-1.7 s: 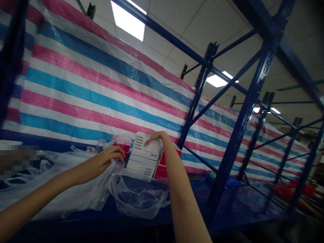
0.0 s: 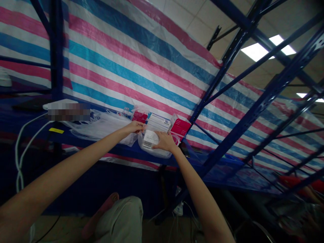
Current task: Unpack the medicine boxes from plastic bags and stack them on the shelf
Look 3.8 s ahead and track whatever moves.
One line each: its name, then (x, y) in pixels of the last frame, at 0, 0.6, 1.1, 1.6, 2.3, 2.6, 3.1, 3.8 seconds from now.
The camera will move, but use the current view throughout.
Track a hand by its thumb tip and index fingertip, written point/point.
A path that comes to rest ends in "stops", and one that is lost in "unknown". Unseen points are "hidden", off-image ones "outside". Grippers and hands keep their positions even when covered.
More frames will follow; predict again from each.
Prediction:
bundle of white medicine boxes: (150, 140) (156, 144) (156, 144) (156, 144) (156, 144) (156, 144) (156, 144) (154, 143)
clear plastic bag: (154, 146) (157, 144) (157, 140) (156, 143) stops
left hand: (148, 128)/(148, 129) (145, 123)/(146, 119) (163, 123)/(165, 122) (163, 137)/(165, 129) (160, 131)/(160, 133) (159, 133)/(160, 135) (145, 132)/(146, 133) (143, 135)/(144, 136)
right hand: (152, 148)/(155, 132) (180, 143)/(180, 148) (161, 131)/(163, 123) (168, 129)/(164, 125) (165, 134)/(160, 133) (164, 134)/(160, 132) (172, 145)/(172, 142) (154, 149)/(156, 134)

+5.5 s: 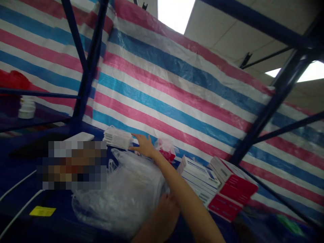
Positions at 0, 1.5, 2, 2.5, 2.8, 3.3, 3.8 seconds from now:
clear plastic bag: hidden (151, 198) (156, 202) (208, 203) (212, 220) outside outside
left hand: (179, 206)/(185, 206) (138, 216)/(141, 205) (148, 213)/(144, 208) outside/(231, 236) outside outside outside
right hand: (128, 149)/(131, 134) outside/(202, 227) outside/(202, 225) (235, 225)/(209, 223) (226, 225)/(216, 219) (232, 225)/(226, 209) outside

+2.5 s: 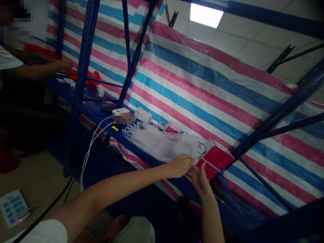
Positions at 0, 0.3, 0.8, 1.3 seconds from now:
clear plastic bag: (186, 148) (186, 156) (178, 174) (192, 183)
left hand: (194, 163)/(193, 163) (191, 180)/(194, 163) (168, 169)/(173, 168) (173, 175)/(182, 176)
right hand: (200, 162)/(186, 162) (197, 165)/(192, 164) (199, 163)/(200, 159) (183, 179)/(180, 175)

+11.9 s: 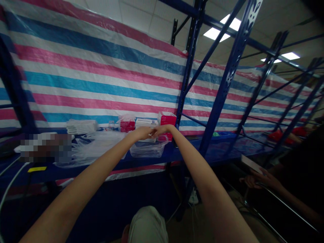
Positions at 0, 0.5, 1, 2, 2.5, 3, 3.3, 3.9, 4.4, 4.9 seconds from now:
clear plastic bag: (148, 148) (146, 148) (146, 148) (145, 150) (143, 148) (144, 142) (145, 140) (145, 143) stops
red and white medicine box: (168, 118) (169, 117) (170, 116) (144, 142) (145, 145) (145, 146) (145, 145) (146, 148) stops
left hand: (151, 137)/(154, 134) (141, 124)/(141, 121) (139, 135)/(132, 126) (131, 133)/(129, 138) (136, 134)/(128, 139) (132, 128)/(128, 133) (130, 124)/(129, 128) (152, 125)/(152, 125) (149, 137)/(150, 134) (149, 136)/(148, 138)

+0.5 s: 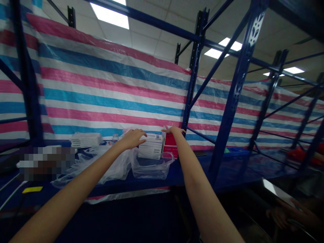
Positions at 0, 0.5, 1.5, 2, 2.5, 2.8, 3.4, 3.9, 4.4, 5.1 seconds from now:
clear plastic bag: (151, 166) (151, 166) (149, 169) (148, 167) (149, 160) (150, 158) (149, 161) (150, 163) stops
red and white medicine box: (175, 132) (176, 131) (148, 159) (149, 162) (149, 164) (150, 163) (150, 167) stops
left hand: (146, 140)/(146, 136) (143, 151)/(136, 141) (135, 149)/(133, 154) (140, 151)/(132, 156) (137, 144)/(132, 149) (134, 139)/(134, 143) (158, 140)/(158, 141) (153, 153)/(155, 150) (154, 152)/(153, 155) (150, 153)/(153, 150)

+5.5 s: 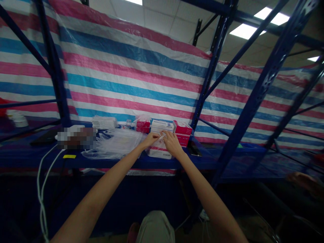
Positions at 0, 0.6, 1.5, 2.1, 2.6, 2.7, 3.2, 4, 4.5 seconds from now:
clear plastic bag: (159, 148) (160, 150) (161, 150) (138, 115) (138, 120) (140, 119) (142, 117) stops
red and white medicine box: (160, 151) (160, 151) (161, 151) (138, 116) (139, 120) (142, 120) stops
left hand: (163, 139)/(162, 141) (149, 137)/(150, 139) (146, 136)/(148, 138) (139, 138)/(142, 139) (139, 139)/(143, 140) (140, 139)/(144, 140) (140, 139)/(143, 140) (139, 139)/(140, 137) (136, 135)/(138, 133)
right hand: (165, 140)/(160, 134) (172, 148)/(167, 148) (158, 156)/(156, 139) (136, 112)/(145, 107) (135, 112)/(147, 110) (136, 111)/(147, 110) (136, 124)/(138, 123) (143, 139)/(145, 141) (145, 137)/(145, 140)

